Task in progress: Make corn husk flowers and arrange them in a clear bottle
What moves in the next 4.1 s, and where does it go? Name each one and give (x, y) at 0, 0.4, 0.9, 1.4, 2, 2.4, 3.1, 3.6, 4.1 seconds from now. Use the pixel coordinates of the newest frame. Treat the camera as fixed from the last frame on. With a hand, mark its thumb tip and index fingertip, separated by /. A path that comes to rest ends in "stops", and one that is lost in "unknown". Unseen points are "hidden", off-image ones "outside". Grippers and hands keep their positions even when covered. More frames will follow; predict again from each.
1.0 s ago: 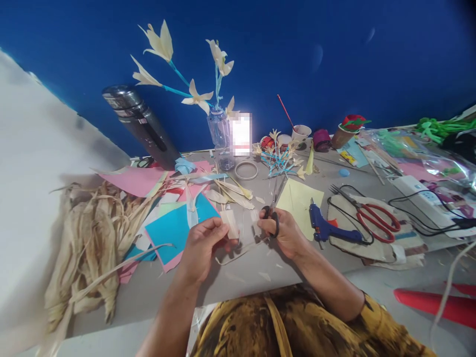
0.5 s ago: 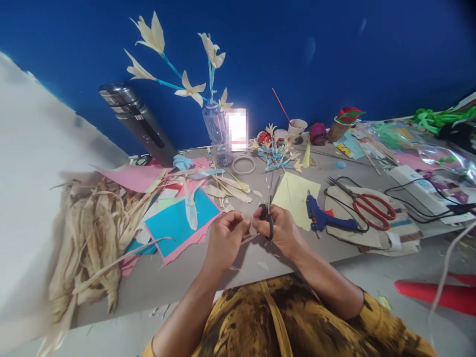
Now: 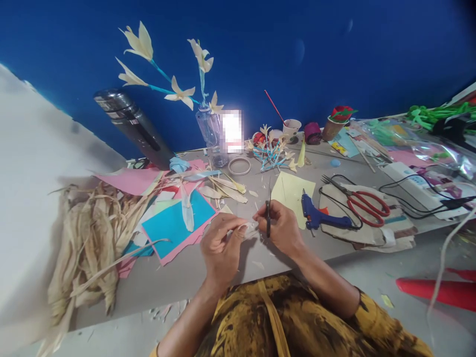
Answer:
black-handled scissors: (269, 206) (266, 207) (264, 206) (270, 207) (268, 216) (256, 236) (257, 233) (258, 239) (270, 249)
small pale corn husk piece: (250, 228) (248, 230) (250, 234) (251, 226) (245, 224) (240, 212) (241, 210) (239, 214) (244, 234)
left hand: (242, 224)/(247, 223) (241, 229)/(251, 227) (239, 232)/(253, 231) (250, 226)/(251, 230) (248, 228)/(244, 232) (244, 217)/(241, 224) (248, 216)/(244, 223) (243, 220)/(239, 226) (244, 243)/(242, 240)
right hand: (258, 219)/(262, 217) (254, 220)/(253, 223) (254, 214)/(254, 226) (253, 221)/(259, 215) (262, 233)/(258, 228) (247, 251)/(249, 252) (247, 245)/(259, 259) (255, 249)/(263, 266) (278, 269)/(278, 279)

